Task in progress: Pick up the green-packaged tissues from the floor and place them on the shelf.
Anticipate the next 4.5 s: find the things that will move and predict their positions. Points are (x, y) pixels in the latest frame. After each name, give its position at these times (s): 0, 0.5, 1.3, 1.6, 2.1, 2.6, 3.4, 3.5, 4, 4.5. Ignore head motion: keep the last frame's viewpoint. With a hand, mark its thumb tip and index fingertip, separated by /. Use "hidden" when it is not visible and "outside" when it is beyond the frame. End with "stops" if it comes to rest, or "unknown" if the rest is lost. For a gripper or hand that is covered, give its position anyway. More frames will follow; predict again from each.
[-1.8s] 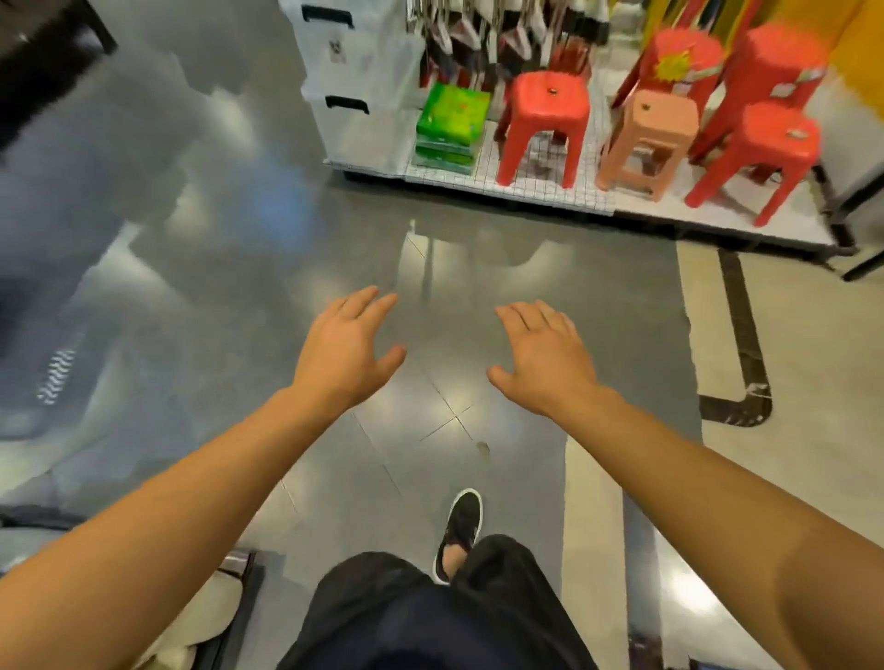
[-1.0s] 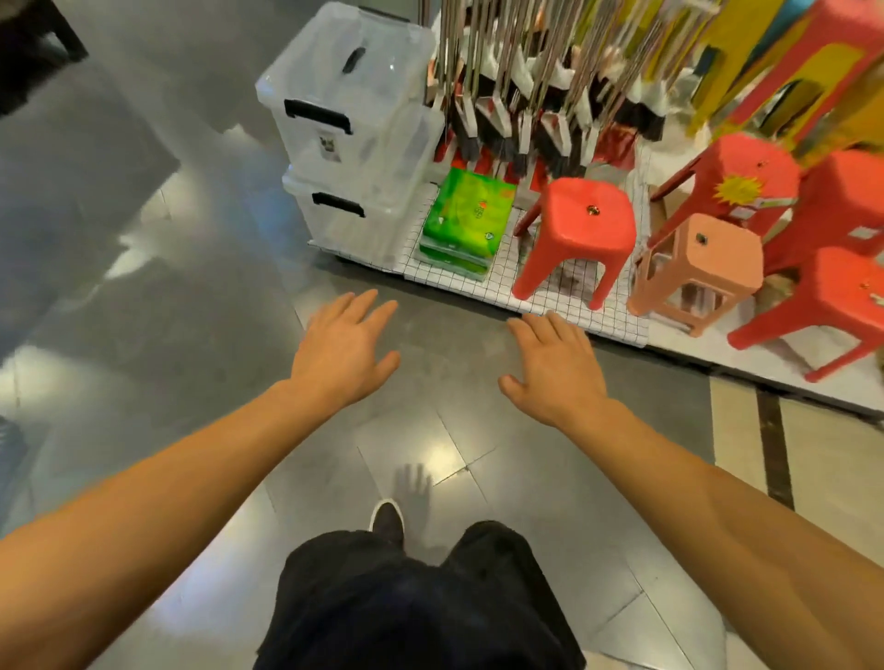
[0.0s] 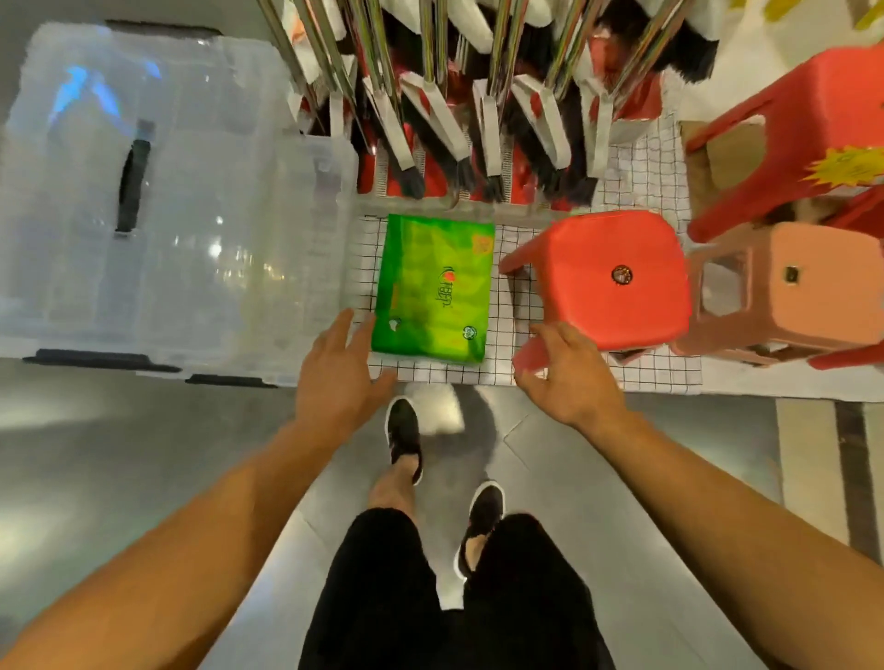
green tissue pack: (435, 287) (435, 287) (437, 294) (430, 307) (459, 344) (503, 467) outside outside hidden hidden
left hand: (392, 364)/(367, 310) (398, 331)/(377, 295) (403, 346)/(375, 319) (405, 367)/(378, 343) (422, 347)/(394, 291) (421, 394)/(472, 263) unknown
right hand: (520, 371)/(536, 334) (473, 339)/(493, 320) (469, 323)/(480, 329) (458, 336)/(475, 333) (491, 383)/(511, 350) (621, 638)/(671, 532) unknown

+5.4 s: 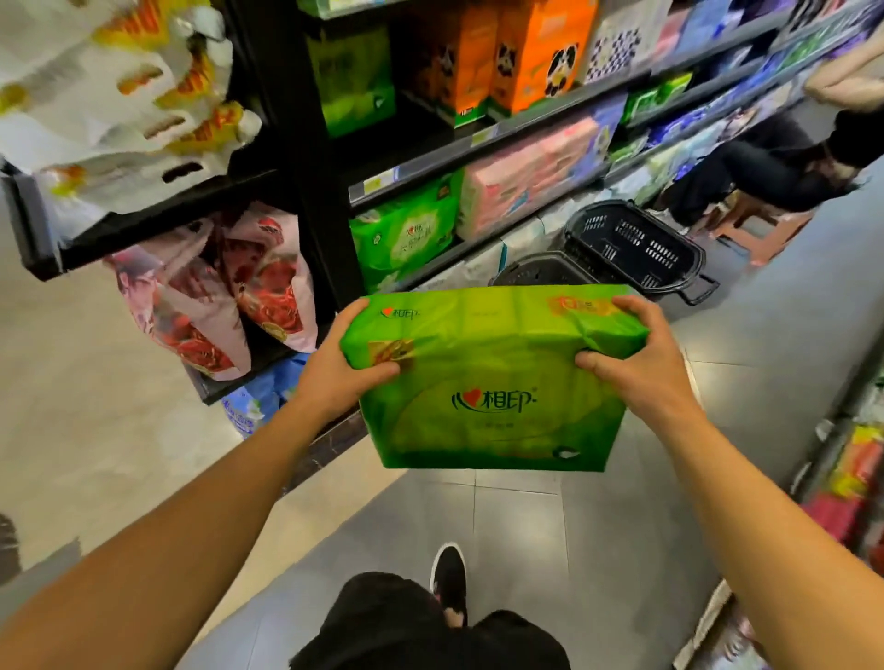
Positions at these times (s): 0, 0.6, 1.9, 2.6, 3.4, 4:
green tissue pack: (495, 378) (523, 260) (439, 59) (441, 62) (406, 89) (386, 103)
left hand: (405, 368)/(370, 299) (463, 262)/(422, 221) (406, 94)/(364, 39) (399, 85)/(363, 32) (409, 130)/(390, 79) (386, 142)/(354, 101)
right hand: (576, 357)/(610, 300) (581, 222)/(590, 176) (501, 67)/(519, 11) (497, 83)/(517, 37) (453, 64)/(475, 16) (426, 110)/(456, 85)

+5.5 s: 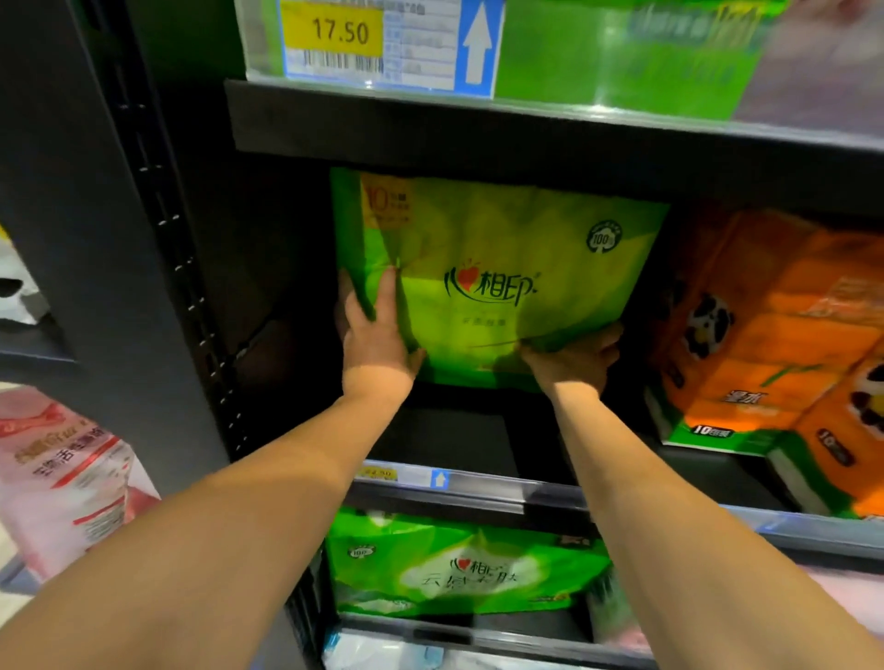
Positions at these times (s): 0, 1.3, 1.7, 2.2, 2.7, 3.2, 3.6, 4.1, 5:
green tissue pack: (490, 280) (463, 312) (463, 312) hidden hidden hidden hidden hidden hidden

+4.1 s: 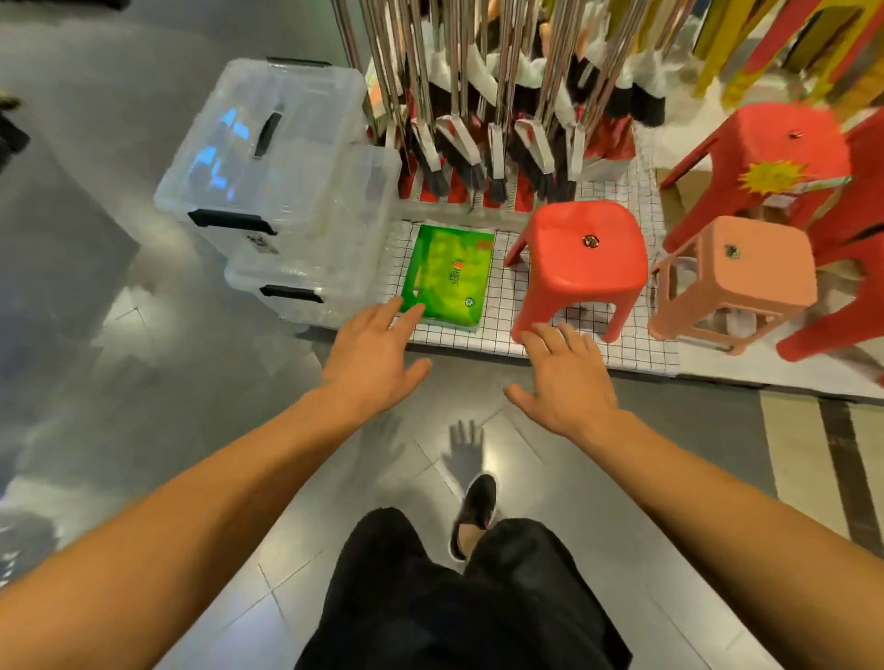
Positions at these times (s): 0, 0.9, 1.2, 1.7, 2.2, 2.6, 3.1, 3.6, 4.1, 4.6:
green tissue pack: (447, 275) (447, 275) (447, 275) (451, 275) (446, 273) (460, 282) (514, 346) outside outside hidden
left hand: (426, 358)/(415, 299) (425, 248)/(423, 226) (426, 282)/(419, 264) (428, 300)/(411, 276) (423, 301)/(404, 285) (432, 291)/(420, 275) (513, 238)/(536, 184) outside unknown
right hand: (505, 384)/(522, 329) (454, 255)/(475, 250) (462, 293)/(478, 288) (463, 298)/(474, 299) (467, 287)/(475, 279) (478, 289)/(492, 277) (584, 393)/(606, 333) outside unknown

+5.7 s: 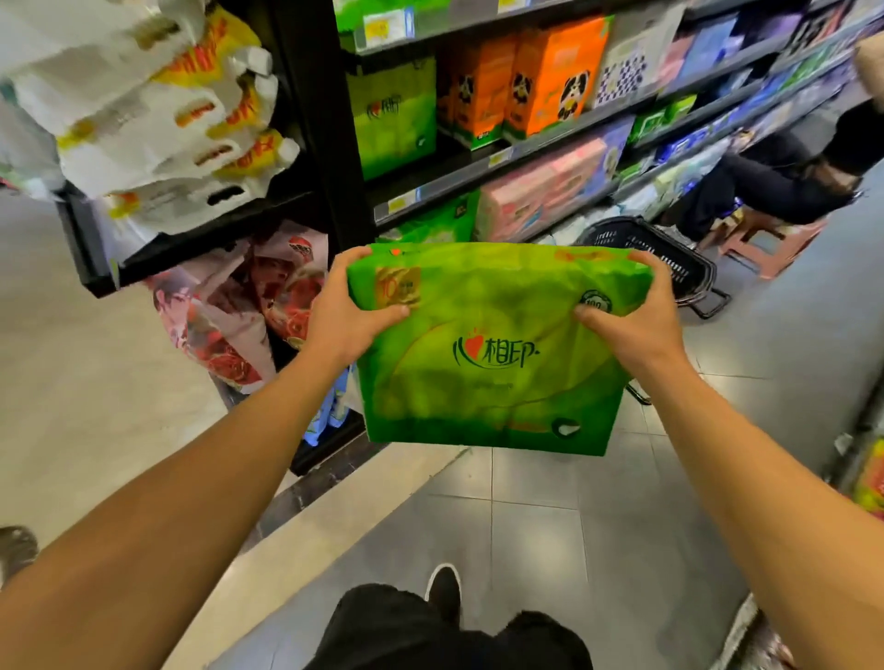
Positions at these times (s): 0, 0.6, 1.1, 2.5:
green tissue pack: (495, 348) (523, 177) (475, 75) (420, 125)
left hand: (411, 310)/(374, 250) (467, 171)/(430, 128) (427, 96)/(386, 56) (406, 175)/(380, 130)
right hand: (575, 309)/(625, 252) (574, 153)/(600, 105) (523, 75)/(548, 21) (449, 139)/(474, 102)

